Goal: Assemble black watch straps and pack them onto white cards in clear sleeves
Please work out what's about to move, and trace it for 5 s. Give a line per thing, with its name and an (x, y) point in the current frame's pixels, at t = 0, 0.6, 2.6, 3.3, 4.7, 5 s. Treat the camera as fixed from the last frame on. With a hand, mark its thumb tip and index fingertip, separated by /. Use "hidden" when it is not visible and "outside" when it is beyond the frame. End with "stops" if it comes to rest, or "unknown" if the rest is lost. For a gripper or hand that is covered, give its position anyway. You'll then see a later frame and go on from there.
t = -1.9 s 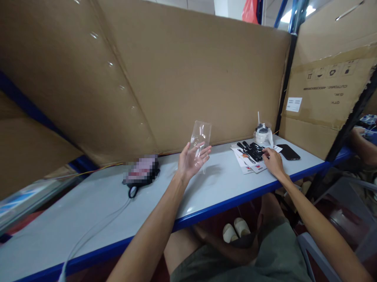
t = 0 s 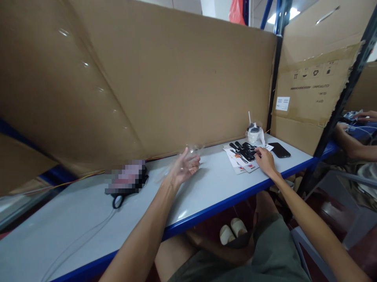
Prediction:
clear plastic sleeve: (190, 159) (203, 166) (206, 164) (206, 165) (206, 154) (205, 156)
black watch strap: hidden hidden (203, 165) (203, 167) (206, 155) (204, 156)
left hand: (189, 149)/(195, 154) (203, 161)/(203, 158) (204, 159)/(206, 157) (208, 164)/(207, 158) (197, 147)/(205, 146) (193, 151)/(203, 148)
right hand: (257, 154)/(254, 152) (245, 158)/(248, 158) (208, 178)/(202, 168) (206, 181)/(202, 173) (245, 166)/(253, 160) (256, 181)/(261, 180)

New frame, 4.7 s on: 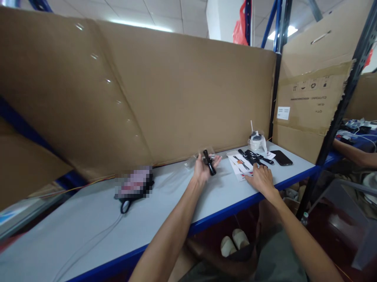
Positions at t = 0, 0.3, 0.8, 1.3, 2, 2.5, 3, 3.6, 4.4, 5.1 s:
clear plastic sleeve: (210, 162) (208, 164) (206, 165) (206, 164) (206, 155) hidden hidden hidden hidden hidden
black watch strap: (209, 162) (208, 164) (206, 165) (206, 164) (204, 155) hidden hidden hidden hidden hidden
white printed card: (244, 164) (246, 172) (242, 209) (242, 211) (219, 175) (214, 169) (215, 169) (214, 168) (211, 166) (254, 157)
white printed card: hidden (235, 166) (235, 166) (235, 166) (235, 166) (235, 166) (235, 166) (237, 164) (224, 176) (224, 176)
white printed card: hidden hidden (241, 178) (241, 178) (241, 178) hidden hidden (241, 177) (226, 188) (226, 188)
black watch strap: (247, 157) (247, 157) (247, 157) (247, 157) (247, 157) (247, 157) (247, 157) (244, 156) (227, 164) (227, 164)
black watch strap: (263, 158) (263, 158) (263, 158) (263, 158) (263, 158) (263, 158) (263, 158) (255, 155) (241, 162) (241, 162)
left hand: (201, 155)/(209, 154) (197, 159)/(206, 156) (193, 159)/(203, 158) (193, 159)/(203, 157) (201, 159)/(215, 157) unknown
right hand: (248, 174)/(255, 168) (258, 189)/(263, 188) (264, 240)/(264, 219) (265, 243)/(264, 222) (225, 197)/(231, 187) (221, 172)/(224, 162) (222, 171)/(224, 163) (243, 162)/(251, 158) (217, 173)/(218, 175) (261, 158)/(259, 158)

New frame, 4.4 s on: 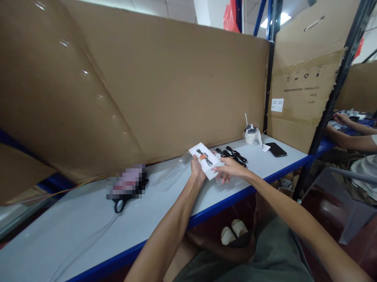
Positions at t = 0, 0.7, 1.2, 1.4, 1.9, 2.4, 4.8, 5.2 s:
white printed card: (207, 160) (249, 149) (244, 146) stops
clear plastic sleeve: hidden hidden hidden hidden hidden (175, 168) hidden (176, 153)
left hand: (195, 154)/(210, 149) (206, 148)/(218, 148) (207, 152)/(211, 150) (212, 157)/(210, 149) (211, 154)/(211, 150) (212, 154)/(212, 150) unknown
right hand: (213, 167)/(214, 168) (257, 151)/(254, 150) unknown

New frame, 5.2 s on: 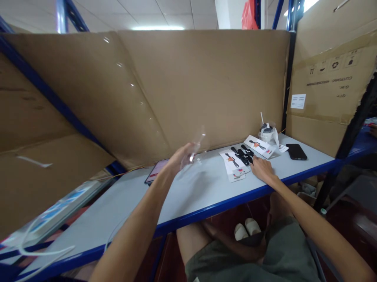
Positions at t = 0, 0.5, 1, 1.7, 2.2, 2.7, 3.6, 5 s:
clear plastic sleeve: (194, 150) (210, 149) hidden hidden (213, 158) stops
black watch strap: (248, 154) (248, 153) (251, 155) (216, 154) (214, 159) stops
white printed card: (233, 163) (233, 163) (233, 163) (233, 163) (233, 163) (232, 162) (243, 189) (242, 197)
left hand: (194, 143)/(196, 146) (210, 144)/(216, 147) unknown
right hand: (252, 164)/(254, 160) (255, 163)/(256, 160) (255, 162)/(256, 162) (226, 164)/(221, 157) (237, 151)/(233, 150) (234, 170)/(241, 162) (258, 214)/(260, 197) (257, 224)/(259, 208)

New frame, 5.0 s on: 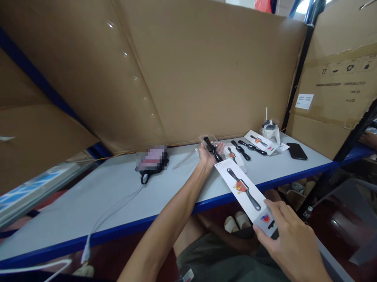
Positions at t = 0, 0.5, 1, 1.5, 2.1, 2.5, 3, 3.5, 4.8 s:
clear plastic sleeve: (213, 149) (213, 149) (208, 140) hidden hidden hidden hidden hidden hidden
black watch strap: (213, 150) (213, 149) (206, 140) hidden hidden hidden hidden hidden hidden
white printed card: (246, 192) (246, 192) (224, 160) (219, 153) (221, 150) (251, 132) (255, 141) (251, 142) (253, 144)
left hand: (202, 143)/(211, 142) (202, 142)/(211, 142) (203, 143)/(217, 141) (209, 143)/(219, 142) (209, 139)/(225, 139) (212, 139)/(226, 138) stops
right hand: (262, 220)/(263, 204) (260, 219)/(262, 202) (229, 177)/(236, 165) (223, 154)/(224, 148) (226, 158)/(225, 163) (261, 138)/(260, 143) (261, 141)/(262, 145) (261, 144)/(265, 145) (254, 161)/(259, 166)

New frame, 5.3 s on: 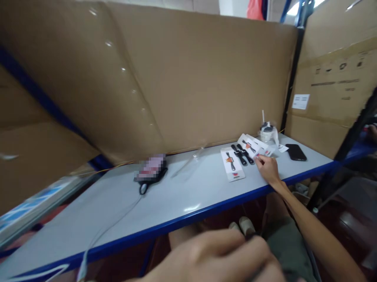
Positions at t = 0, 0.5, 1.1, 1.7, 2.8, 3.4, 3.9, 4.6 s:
black smartphone: (296, 152) (295, 150) (297, 144) (300, 146) (295, 149) (301, 152) stops
clear plastic sleeve: (189, 162) (189, 162) (189, 162) (189, 162) (195, 157) (196, 157) (195, 158) (184, 143)
left hand: (254, 237)/(269, 216) (204, 150)/(210, 151) (203, 157)/(208, 156) (198, 154)/(203, 153) (196, 161)/(193, 158) (201, 159)/(195, 159) (199, 160)/(193, 162) (174, 142)/(189, 143)
right hand: (259, 157)/(262, 165) (289, 151)/(303, 146) (294, 154)/(307, 142) (294, 154)/(306, 144) (297, 150)/(302, 145) (283, 151)/(280, 146) (264, 218)/(258, 218) (241, 240)/(233, 243)

